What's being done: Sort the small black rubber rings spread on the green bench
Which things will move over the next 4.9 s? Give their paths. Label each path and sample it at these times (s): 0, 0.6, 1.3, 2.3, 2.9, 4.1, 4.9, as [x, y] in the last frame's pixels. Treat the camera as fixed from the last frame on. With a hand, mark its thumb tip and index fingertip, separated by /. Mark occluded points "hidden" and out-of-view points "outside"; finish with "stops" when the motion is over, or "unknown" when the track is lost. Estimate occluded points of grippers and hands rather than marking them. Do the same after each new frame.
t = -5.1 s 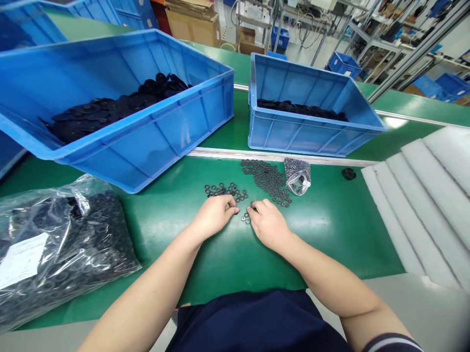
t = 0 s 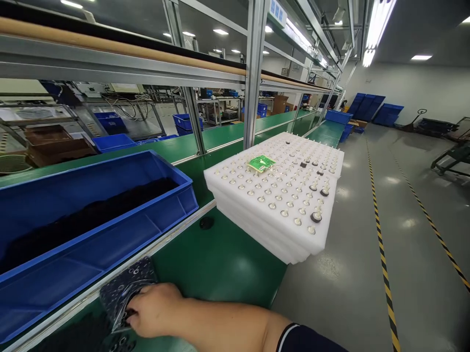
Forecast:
right hand: [123, 323]/[129, 313] [132, 305]/[143, 299] [137, 303]/[149, 291] [133, 304]/[140, 292] outside outside [139, 310]/[145, 304]

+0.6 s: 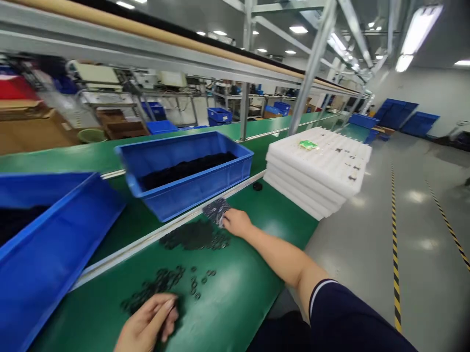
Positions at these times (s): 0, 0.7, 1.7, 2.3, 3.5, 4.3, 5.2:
right hand: [223, 216]/[225, 218] [224, 218]/[227, 215] [225, 215]/[225, 213] [193, 273]/[192, 275] [198, 276]/[191, 283] [226, 221]/[227, 220] [200, 274]/[198, 277]

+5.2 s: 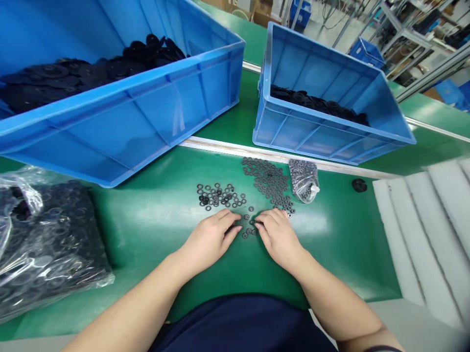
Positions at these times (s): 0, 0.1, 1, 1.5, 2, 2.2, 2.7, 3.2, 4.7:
left hand: [239, 226]/[243, 220] [239, 226]/[243, 220] [238, 225]/[241, 220] [235, 220]/[239, 217] [235, 220]/[239, 216] [236, 219]/[238, 216] [238, 243]/[245, 223] [281, 228]/[271, 208] [229, 212]/[222, 188]
right hand: [258, 224]/[254, 223] [256, 224]/[251, 223] [260, 210]/[257, 208] [258, 213]/[257, 212] [252, 225]/[250, 225] [251, 226]/[248, 226] [270, 224]/[262, 220] [307, 195]/[303, 192] [241, 212]/[243, 194]

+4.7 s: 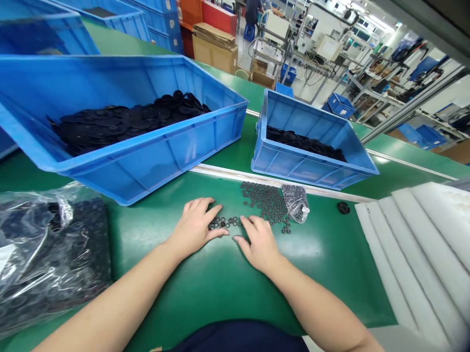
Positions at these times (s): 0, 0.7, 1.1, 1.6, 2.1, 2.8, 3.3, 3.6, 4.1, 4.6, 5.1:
small clear plastic bag of rings: [295, 202] [295, 202] [295, 202] [295, 202] [295, 202] [294, 194] [295, 194] [296, 196] [297, 195] [314, 200] [331, 199]
left hand: [229, 230]/[223, 208] [236, 236]/[237, 238] [231, 236]/[231, 231] [222, 225]/[221, 217] [227, 234]/[227, 235] [224, 229]/[226, 231] [234, 245]/[231, 246] [236, 246]/[237, 245] [235, 239]/[235, 237] [233, 236]/[233, 234] [231, 235]/[232, 233]
right hand: [239, 230]/[242, 214] [253, 227]/[249, 226] [247, 233]/[245, 228] [261, 227]/[258, 222] [291, 208]/[295, 204] [292, 205]/[294, 204] [295, 206]/[294, 205] [300, 207]/[298, 206] [296, 209]/[291, 205] [310, 211]/[312, 201] [322, 208]/[322, 202]

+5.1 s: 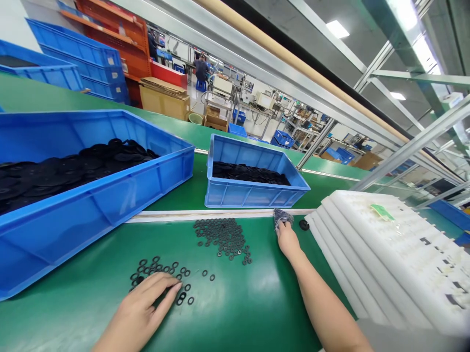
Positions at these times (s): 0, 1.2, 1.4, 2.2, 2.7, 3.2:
left hand: [177, 291]/[180, 288] [191, 298]/[194, 297] [192, 302]/[200, 299] [216, 280]/[214, 279] [217, 274]/[211, 280] [182, 297]/[184, 292]
right hand: [279, 229]/[278, 223] [280, 228]/[279, 228] [290, 223]/[290, 228] [293, 249]/[293, 255] [286, 250]/[289, 250] [267, 254]/[264, 258]

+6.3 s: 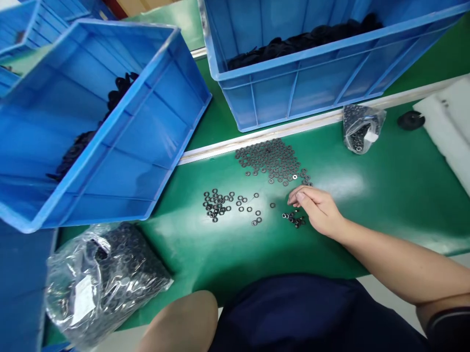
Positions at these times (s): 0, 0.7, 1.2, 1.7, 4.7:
right hand: [297, 195]/[290, 206] [297, 194]/[289, 205] [296, 199]/[291, 210] [295, 199]/[291, 210] [293, 220]/[291, 218]

